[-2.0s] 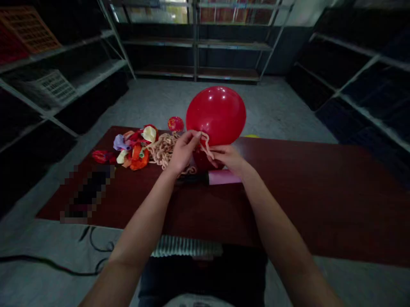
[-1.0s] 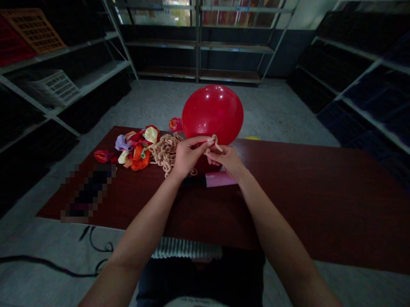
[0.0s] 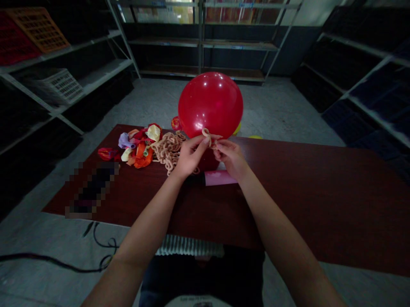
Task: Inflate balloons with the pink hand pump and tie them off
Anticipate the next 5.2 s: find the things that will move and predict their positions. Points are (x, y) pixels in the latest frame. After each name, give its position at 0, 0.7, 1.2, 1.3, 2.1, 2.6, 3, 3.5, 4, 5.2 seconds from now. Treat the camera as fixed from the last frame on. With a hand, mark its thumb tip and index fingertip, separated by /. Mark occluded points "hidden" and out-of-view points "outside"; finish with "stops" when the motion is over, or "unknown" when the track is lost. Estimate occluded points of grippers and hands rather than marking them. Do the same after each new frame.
red inflated balloon: (211, 105) (212, 98) (207, 106) (205, 112) (205, 114) (203, 113) (199, 108) (202, 105) (207, 106) (211, 107)
short beige string: (208, 136) (212, 134) (210, 133) (210, 132) (216, 138) (215, 138) (218, 141) (215, 142) (214, 133) (213, 144)
left hand: (211, 138)/(213, 149) (213, 143)/(213, 143) (213, 142)/(211, 139) (213, 142)/(211, 138) (218, 152)/(215, 149) (217, 150)/(215, 148) (218, 149)/(216, 149) (212, 142)/(213, 145) (219, 148)/(218, 139) (214, 141)/(209, 140)
right hand: (213, 144)/(215, 147) (216, 142)/(217, 144) (218, 139)/(215, 141) (218, 138)/(215, 141) (215, 140)/(216, 143) (216, 141)/(216, 148) (219, 138)/(218, 146) (217, 141)/(213, 148) (220, 138)/(220, 144) (217, 142)/(216, 149)

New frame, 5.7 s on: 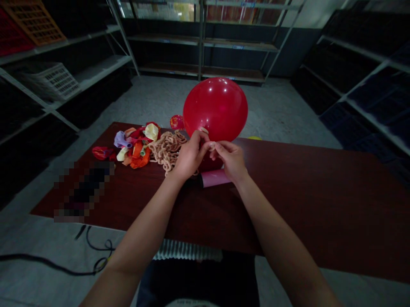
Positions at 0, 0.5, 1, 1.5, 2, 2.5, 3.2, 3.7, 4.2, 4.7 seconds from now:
red inflated balloon: (215, 109) (216, 113) (215, 113) (217, 110) (218, 110) (217, 113) (219, 103) (225, 107) (219, 108) (216, 115)
short beige string: (211, 143) (208, 141) (209, 143) (217, 143) (215, 142) (214, 143) (204, 142) (205, 142) (207, 142) (192, 140)
left hand: (212, 140)/(207, 142) (205, 132)/(201, 138) (212, 138)/(206, 142) (217, 147)/(222, 140) (214, 148)/(217, 142) (214, 143)/(212, 144) (197, 131)/(194, 137) (199, 129)/(194, 136) (203, 132)/(207, 139) unknown
right hand: (212, 142)/(211, 148) (215, 139)/(212, 144) (205, 148)/(207, 144) (216, 141)/(214, 143) (216, 140)/(215, 142) (216, 141)/(213, 142) (206, 145)/(199, 143) (209, 144)/(204, 147) (210, 145)/(207, 146) (204, 149)/(201, 152)

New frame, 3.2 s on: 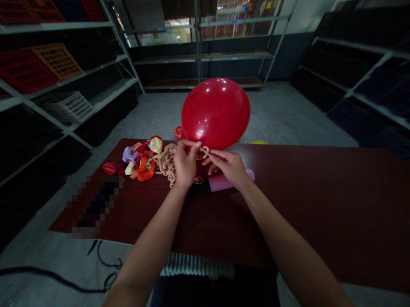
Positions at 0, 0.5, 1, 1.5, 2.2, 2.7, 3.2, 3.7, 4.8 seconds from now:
red inflated balloon: (216, 113) (225, 115) (217, 117) (208, 125) (212, 116) (206, 125) (209, 118) (209, 113) (202, 165)
short beige string: (205, 151) (206, 151) (208, 151) (194, 150) (207, 148) (198, 152) (201, 149) (198, 152) hidden
pink hand pump: (218, 183) (218, 183) (218, 183) (218, 183) (218, 183) (218, 183) (218, 183) (218, 183) (222, 172)
left hand: (198, 141)/(196, 147) (199, 139)/(195, 146) (204, 142)/(208, 148) unknown
right hand: (207, 154)/(201, 152) (209, 153)/(205, 156) (211, 154)/(208, 155) (205, 158)/(203, 161) (208, 155)/(209, 156) (206, 157)/(208, 164) (207, 156)/(208, 161) (207, 157)/(210, 165) (200, 181)/(200, 172)

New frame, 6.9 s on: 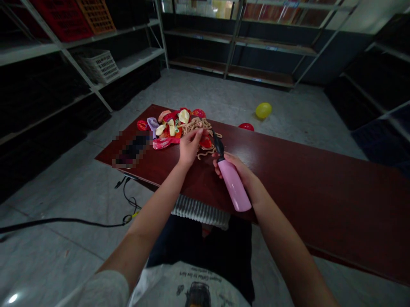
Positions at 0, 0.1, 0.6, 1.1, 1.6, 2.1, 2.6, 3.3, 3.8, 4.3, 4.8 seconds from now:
pink hand pump: (231, 177) (231, 180) (230, 184) (231, 183) (231, 183) (222, 182) (224, 182) (223, 183) (213, 169) (217, 154) (229, 145)
orange balloon: (206, 141) (204, 140) (207, 138) (209, 135) (207, 134) (212, 131) (212, 131) (207, 138) (178, 129) (169, 115) (156, 87)
left hand: (202, 130)/(205, 129) (200, 130)/(200, 125) (199, 130)/(204, 128) (204, 131)/(206, 129) (209, 134)/(207, 126) (211, 134)/(203, 135) (212, 134)/(217, 137) (202, 128)/(207, 134) (192, 115)/(195, 123) (178, 99)/(187, 112) (163, 64)/(171, 96)
right hand: (221, 155)/(214, 157) (219, 157)/(212, 159) (217, 162)/(211, 166) (218, 160)/(211, 163) (219, 157)/(211, 162) (213, 157)/(208, 157) (214, 156)/(208, 156) (208, 161)/(208, 160) (206, 170)/(203, 161) (213, 162)/(214, 148) (229, 155)/(230, 139)

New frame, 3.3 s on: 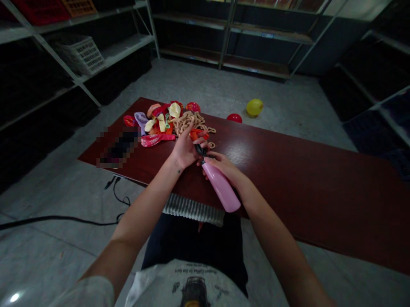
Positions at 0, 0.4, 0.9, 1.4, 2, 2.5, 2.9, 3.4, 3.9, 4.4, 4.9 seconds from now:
pink hand pump: (218, 181) (207, 167) (211, 150) (223, 141) (234, 137) (226, 140) (219, 142) (223, 142) (229, 143) (232, 139) (238, 139)
orange balloon: (197, 135) (169, 124) (161, 110) (140, 84) (197, 54) (179, 101) (148, 106) (133, 104) (179, 102) (139, 102) (134, 98)
left hand: (195, 124)/(201, 130) (184, 109)/(187, 118) (167, 91)/(177, 106) (146, 50)/(159, 87) (212, 64)/(211, 92) (197, 101)/(206, 115) (160, 96)/(170, 113) (152, 94)/(163, 114) (197, 103)/(205, 121) (159, 92)/(171, 114) (156, 89)/(171, 111)
right hand: (202, 159)/(202, 157) (200, 168)/(196, 159) (207, 160)/(209, 144) (224, 151)/(224, 134) (231, 148)/(235, 134) (232, 151)/(232, 138) (229, 153)/(227, 139) (231, 151)/(233, 141) (234, 152)/(237, 141) (242, 147)/(246, 139) (243, 148)/(247, 141)

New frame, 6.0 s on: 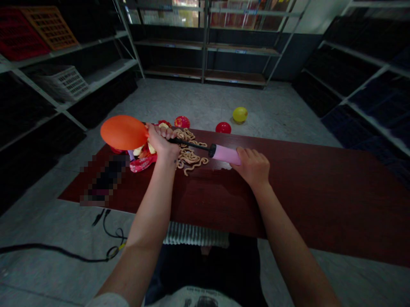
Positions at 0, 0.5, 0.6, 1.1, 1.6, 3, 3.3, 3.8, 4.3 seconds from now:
orange balloon: (124, 132) (116, 129) (124, 127) (148, 133) (124, 135) (143, 129) (128, 135) (124, 135) (150, 134)
left hand: (143, 116)/(157, 136) (139, 112)/(156, 135) (149, 117)/(165, 136) (166, 118)/(181, 140) (150, 123)/(159, 138) (168, 121)/(178, 140) (152, 125)/(163, 139) (150, 122)/(161, 139) (180, 128)/(190, 144)
right hand: (233, 158)/(238, 151) (232, 161)/(237, 153) (231, 162)/(235, 153) (224, 163)/(228, 155) (233, 158)/(237, 152) (224, 164)/(226, 156) (229, 161)/(233, 154) (235, 162)/(239, 155) (227, 167)/(229, 158)

